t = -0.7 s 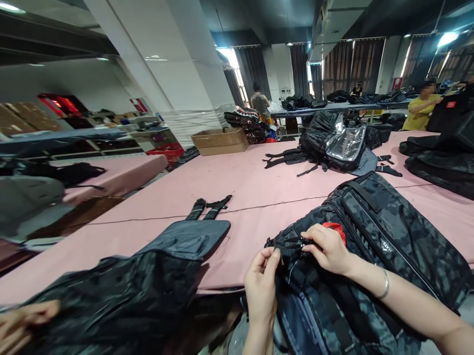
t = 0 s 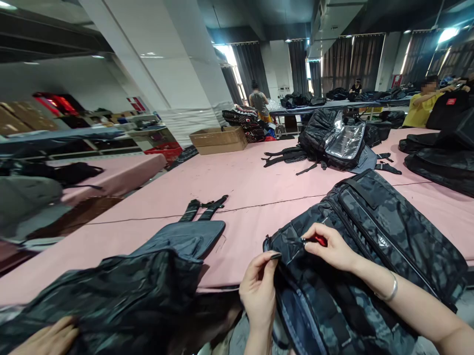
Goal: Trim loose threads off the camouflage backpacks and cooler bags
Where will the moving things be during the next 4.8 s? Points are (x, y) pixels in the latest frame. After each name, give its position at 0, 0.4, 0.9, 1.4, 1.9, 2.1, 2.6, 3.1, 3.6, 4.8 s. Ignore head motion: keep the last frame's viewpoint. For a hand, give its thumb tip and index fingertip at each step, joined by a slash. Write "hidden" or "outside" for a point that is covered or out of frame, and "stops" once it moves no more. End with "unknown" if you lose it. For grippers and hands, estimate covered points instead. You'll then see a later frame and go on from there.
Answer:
camouflage backpack: (359, 268) (359, 265) (358, 267) (360, 263) (351, 262) (350, 262) (351, 260) (350, 258) (351, 256) (352, 251)
red-handled thread snips: (317, 240) (314, 254) (328, 258) (323, 240) (312, 238) (311, 237) (342, 211) (338, 219) (338, 220) (387, 234)
left hand: (274, 259)/(272, 257) (276, 267)/(277, 267) (279, 252)/(279, 252) (283, 227)/(282, 226) (283, 247)/(284, 247) (284, 248)/(285, 248) (315, 223)/(318, 215) (317, 209)/(318, 214) (317, 209)/(318, 213) (297, 250)/(295, 260)
right hand: (303, 248)/(304, 246) (302, 267)/(305, 264) (314, 250)/(312, 249) (313, 235)/(313, 235) (307, 248)/(309, 247) (303, 248)/(307, 248) (339, 206)/(339, 207) (334, 219)/(336, 218) (333, 219)/(334, 220) (374, 232)/(374, 229)

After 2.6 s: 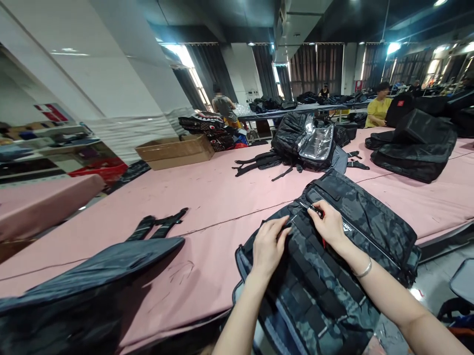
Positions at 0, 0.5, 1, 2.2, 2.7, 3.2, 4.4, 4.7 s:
camouflage backpack: (326, 261) (326, 259) (326, 257) (325, 253) (320, 247) (317, 244) (315, 243) (309, 234)
red-handled thread snips: (314, 214) (311, 222) (311, 224) (354, 230) (370, 264) (354, 272) (355, 266) (342, 242)
left hand: (288, 231)/(290, 223) (289, 216)/(291, 221) (289, 216)/(291, 221) (267, 264)/(267, 276) (318, 281)/(319, 276) (323, 271)/(325, 278) (332, 292)/(328, 289) (332, 296)/(333, 306)
right hand: (310, 210)/(311, 211) (307, 223)/(309, 222) (306, 224)/(308, 224) (343, 230)/(343, 227) (364, 264)/(359, 259) (352, 280)/(349, 275) (350, 270)/(349, 260) (332, 241)/(336, 237)

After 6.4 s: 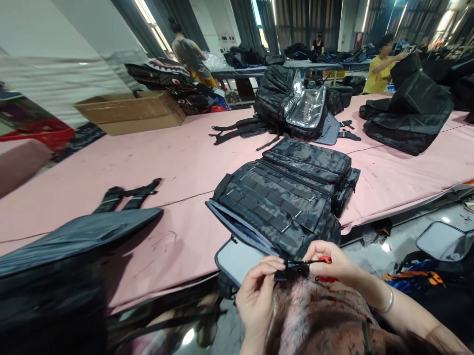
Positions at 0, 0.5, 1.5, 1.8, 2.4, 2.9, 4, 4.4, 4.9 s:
camouflage backpack: (284, 205) (285, 205) (285, 205) (285, 205) (284, 201) (284, 200) (286, 193) stops
red-handled thread snips: (317, 262) (318, 270) (318, 262) (315, 256) (335, 245) (341, 224) (342, 231) (340, 229) (345, 230)
left hand: (273, 275)/(273, 275) (273, 276)/(274, 277) (287, 278)/(284, 262) (266, 276)/(269, 285) (292, 264)/(293, 267) (304, 224)/(303, 223) (314, 236)/(314, 238) (318, 242)/(319, 245) (316, 244)/(318, 245)
right hand: (309, 271)/(307, 266) (303, 282)/(305, 276) (302, 272)/(307, 273) (304, 265)/(309, 268) (321, 239)/(325, 246) (334, 221)/(332, 218) (331, 238)/(327, 233) (331, 233)/(328, 233) (333, 236)/(330, 233)

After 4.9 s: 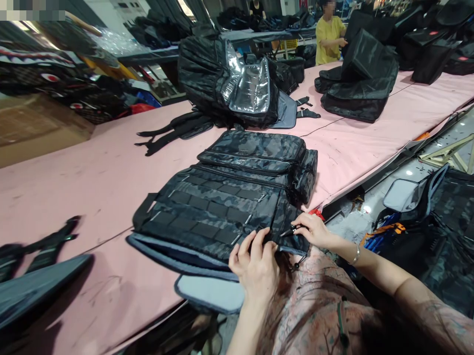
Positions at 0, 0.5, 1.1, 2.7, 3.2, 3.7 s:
camouflage backpack: (230, 202) (230, 202) (229, 204) (222, 233) (202, 245) (211, 208)
red-handled thread snips: (306, 220) (303, 221) (304, 215) (298, 249) (284, 234) (195, 146)
left hand: (273, 246)/(276, 246) (270, 246)/(272, 248) (266, 261)/(264, 257) unknown
right hand: (294, 230)/(292, 227) (289, 239)/(286, 236) (296, 221)/(295, 213) (290, 250)/(297, 254) (263, 238)/(281, 245) (164, 159)/(165, 156)

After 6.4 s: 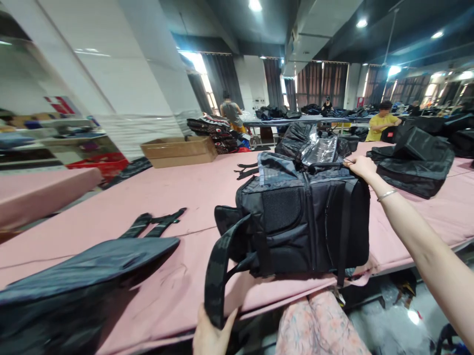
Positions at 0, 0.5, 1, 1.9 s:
camouflage backpack: (300, 219) (297, 211) (313, 213) (323, 236)
red-handled thread snips: (351, 162) (345, 158) (362, 188) (397, 254)
right hand: (344, 162)/(350, 163) (339, 160)/(350, 161) (357, 186)/(360, 193) (385, 251)/(386, 256)

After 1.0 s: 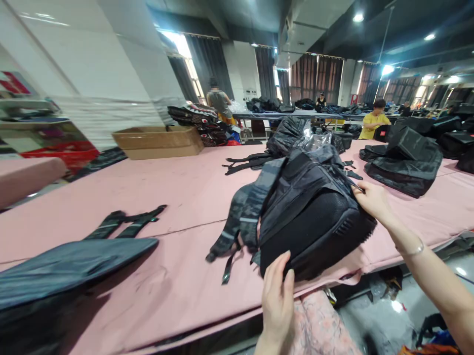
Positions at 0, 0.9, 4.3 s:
camouflage backpack: (307, 215) (317, 238) (273, 263)
red-handled thread snips: (358, 188) (390, 255) (356, 233)
left hand: (290, 275)/(290, 256) (226, 269)/(232, 262) (319, 346)/(322, 343)
right hand: (354, 186)/(356, 194) (379, 252)/(379, 256) (348, 231)/(336, 227)

